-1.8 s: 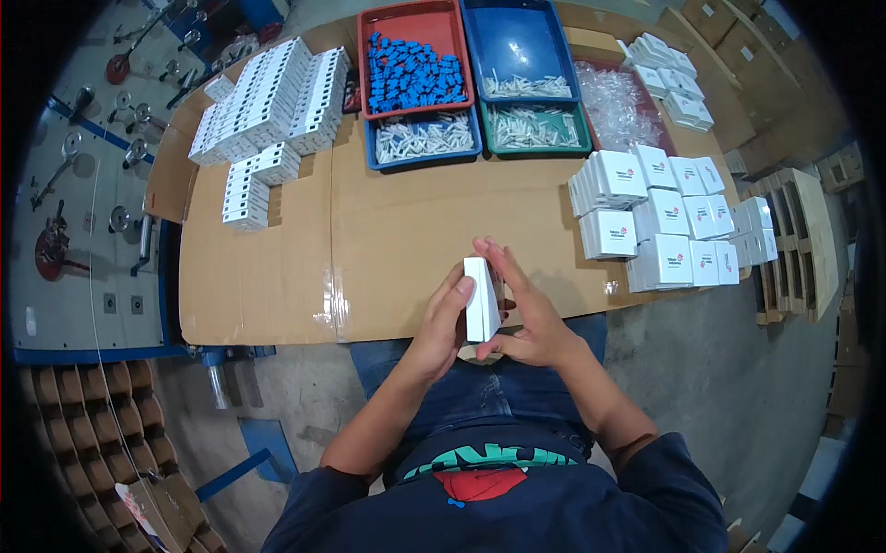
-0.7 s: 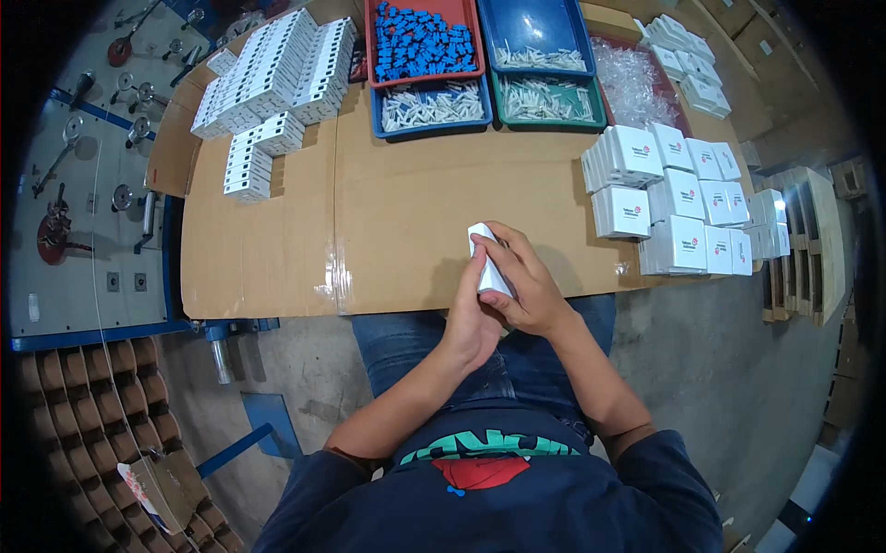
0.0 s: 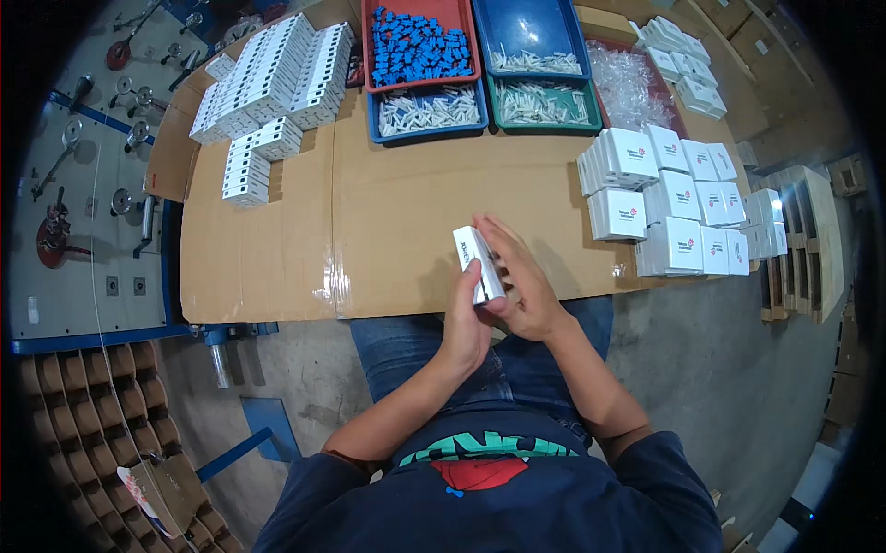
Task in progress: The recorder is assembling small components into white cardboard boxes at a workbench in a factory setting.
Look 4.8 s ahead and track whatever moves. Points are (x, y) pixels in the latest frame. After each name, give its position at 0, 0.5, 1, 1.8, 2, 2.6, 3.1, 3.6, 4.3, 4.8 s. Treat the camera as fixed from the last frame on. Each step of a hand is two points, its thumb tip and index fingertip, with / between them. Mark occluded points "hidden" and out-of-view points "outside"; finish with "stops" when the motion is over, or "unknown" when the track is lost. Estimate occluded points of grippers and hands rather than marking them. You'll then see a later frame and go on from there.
white plastic box base: (473, 263) (477, 287) (460, 299) (429, 257) (462, 279) (473, 280) (471, 271) (456, 252) (442, 237) (443, 234)
white square box lid: (489, 264) (487, 277) (469, 282) (446, 255) (477, 276) (486, 286) (527, 237) (533, 221) (507, 236) (508, 228)
left hand: (469, 260)/(487, 240) (503, 343)/(464, 239) (477, 347)/(454, 259) (388, 249)/(432, 213) (424, 226)/(476, 232) (443, 245)/(495, 245) (436, 244)/(477, 233) (464, 274)/(432, 225) (447, 264)/(420, 218) (446, 261)/(421, 213)
right hand: (486, 300)/(481, 234) (468, 278)/(470, 230) (463, 286)/(454, 247) (468, 299)/(476, 227) (470, 323)/(462, 239) (468, 319)/(462, 248) (543, 243)/(513, 206) (519, 224)/(547, 204) (514, 267)/(512, 240) (507, 256)/(514, 228)

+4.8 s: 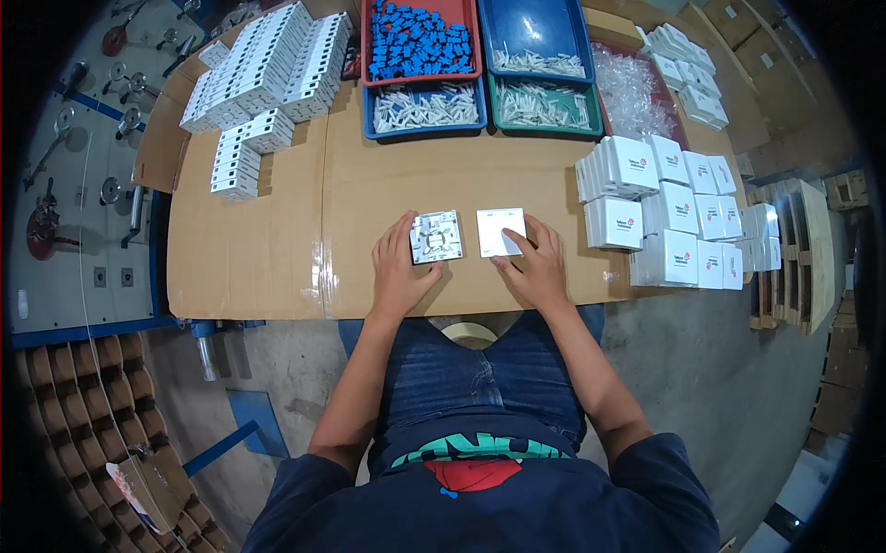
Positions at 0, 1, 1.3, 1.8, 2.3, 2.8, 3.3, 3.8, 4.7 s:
small clear plastic bag: hidden hidden hidden hidden hidden (654, 128) (664, 104) (492, 223) (474, 250)
left hand: (436, 264)/(412, 215) (424, 253)/(395, 218) (423, 252)/(395, 219) (419, 259)/(395, 225) (422, 259)/(398, 226) (419, 260)/(396, 226) (413, 244)/(405, 224) (497, 222)/(496, 218) (480, 261)/(474, 259)
right hand: (499, 261)/(507, 233) (539, 238)/(541, 214) (658, 130)/(652, 117) (665, 135)/(665, 130) (662, 132)/(662, 128) (655, 136)/(659, 128) (664, 110)/(658, 102) (520, 219)/(515, 217) (486, 258)/(482, 256)

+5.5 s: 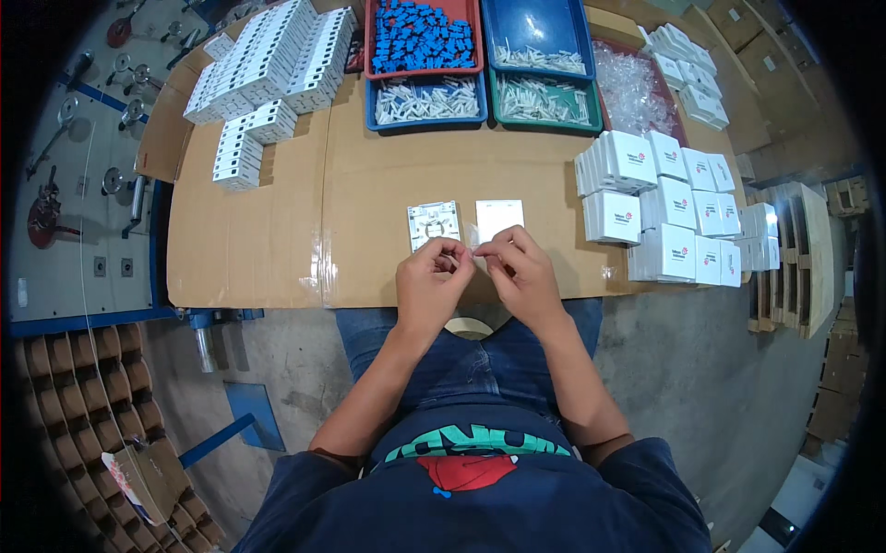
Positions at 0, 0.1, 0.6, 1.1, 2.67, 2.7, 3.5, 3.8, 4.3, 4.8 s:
small clear plastic bag: (475, 249) (474, 249) (470, 261) (466, 249) (459, 269) (461, 272) (453, 280) (452, 265) (448, 248) (461, 271)
small white plastic piece: hidden hidden hidden hidden hidden hidden hidden (537, 102) (494, 236) (471, 264)
left hand: (468, 256)/(463, 254) (467, 256)/(461, 255) (457, 242)/(461, 247) (453, 249)/(450, 227) (471, 280)/(463, 256) (472, 282)/(464, 258) (470, 290)/(461, 265) (469, 277)/(458, 250) (465, 259)/(450, 231) (476, 280)/(465, 248)
right hand: (490, 259)/(482, 250) (492, 262)/(480, 251) (490, 268)/(472, 256) (492, 264)/(481, 243) (526, 170)/(523, 159) (531, 156)/(528, 147) (543, 95)/(542, 94) (538, 94)/(535, 98) (505, 239)/(500, 231) (479, 265)/(479, 255)

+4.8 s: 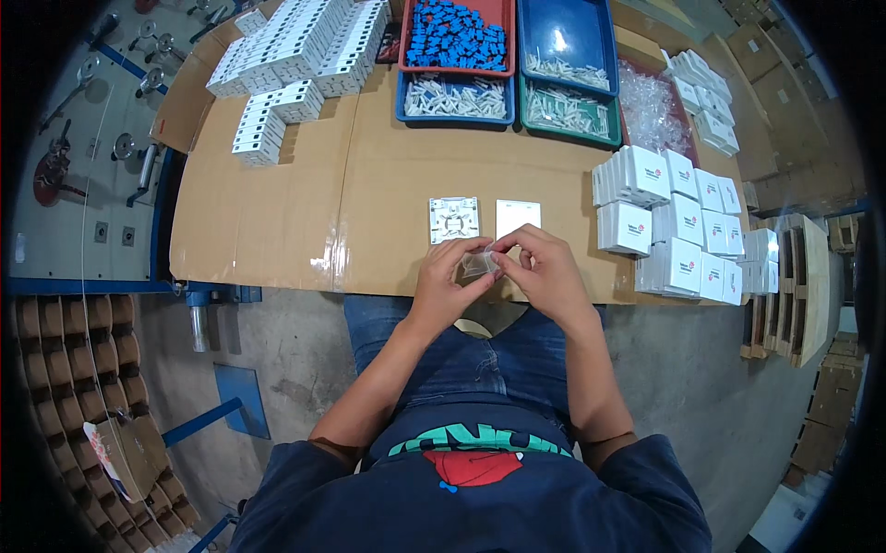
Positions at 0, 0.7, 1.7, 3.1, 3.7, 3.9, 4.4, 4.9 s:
small clear plastic bag: (479, 264) (476, 267) (475, 271) (480, 248) (471, 252) (471, 257) (456, 248) (454, 225)
small white plastic piece: hidden hidden hidden hidden hidden hidden (466, 103) (469, 143)
left hand: (493, 273)/(485, 242) (493, 280)/(485, 252) (492, 284)/(488, 256) (494, 259)/(482, 225) (487, 264)/(473, 234) (486, 270)/(472, 240) (471, 260)/(457, 231) (468, 237)/(451, 209)
right hand: (498, 258)/(499, 249) (521, 205)/(524, 203) (546, 69)/(548, 68) (495, 246)/(497, 237) (487, 160)/(489, 158) (483, 115)/(484, 114) (469, 109)/(468, 106) (475, 146)/(474, 141)

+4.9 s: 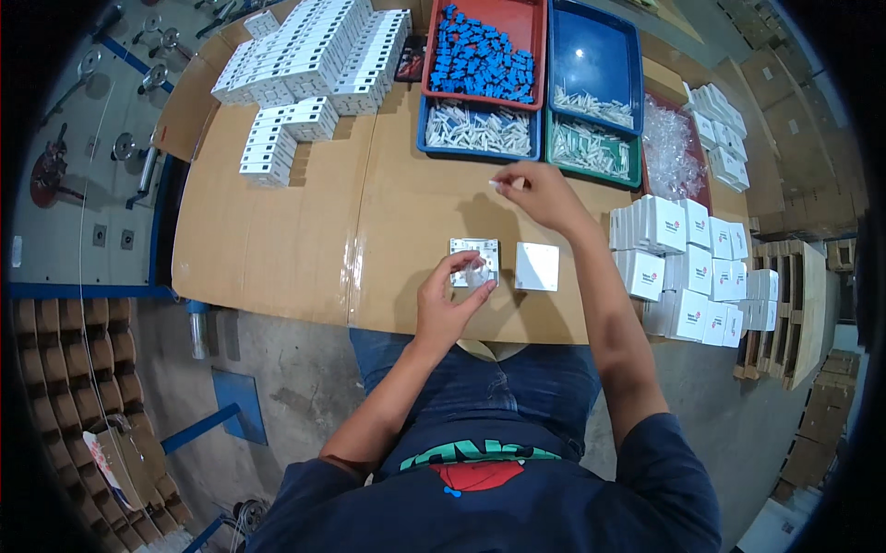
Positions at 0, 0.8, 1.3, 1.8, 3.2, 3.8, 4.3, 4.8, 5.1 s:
small clear plastic bag: (476, 272) (489, 307) (490, 296) (490, 293) (493, 296) (476, 296) (478, 309) (469, 305) (480, 272)
small white plastic piece: (494, 184) (494, 304) hidden hidden hidden hidden hidden hidden hidden
small white plastic piece: hidden hidden hidden (575, 149) (520, 296) (554, 269) (610, 108) hidden hidden
left hand: (490, 285)/(475, 255) (500, 314)/(491, 282) (504, 307)/(492, 277) (505, 305)/(494, 277) (490, 291)/(496, 270) (453, 278)/(491, 269) (468, 292)/(490, 290) (455, 291)/(476, 287) (448, 257)/(488, 253)
right hand: (501, 188)/(499, 181) (504, 310)/(504, 300) (524, 266)/(525, 261) (572, 152)/(575, 153) (524, 296)/(521, 290) (558, 274)/(556, 270) (605, 113)/(606, 114) (597, 107)/(592, 104) (600, 105)/(595, 102)

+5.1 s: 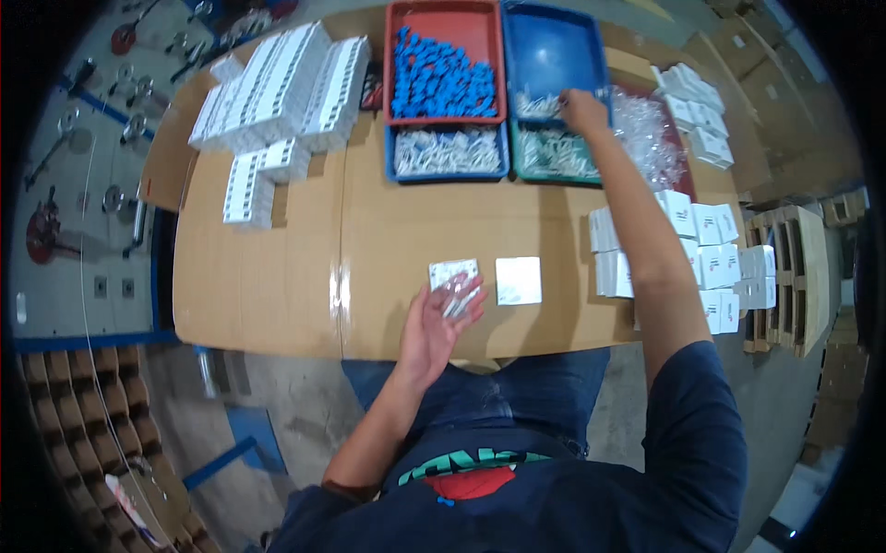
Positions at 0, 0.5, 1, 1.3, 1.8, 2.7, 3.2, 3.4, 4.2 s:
small clear plastic bag: (458, 296) (454, 278) (460, 291) (462, 295) (483, 297) (506, 325) (499, 320) (497, 317) (490, 317)
left hand: (424, 286)/(465, 276) (423, 266)/(465, 253) (428, 280)/(466, 266) (437, 283)/(468, 271) (469, 284)/(493, 274) (490, 312)/(515, 295) (485, 309)/(492, 300) (485, 311)/(491, 305) (476, 310)/(480, 296)
right hand: (565, 105)/(560, 103) (581, 110)/(582, 107) (578, 104)/(584, 99) (582, 98)/(586, 95) (601, 145)/(594, 123) (520, 308)/(521, 296) (521, 325)/(524, 314) (518, 318)/(522, 309) (505, 314)/(504, 308)

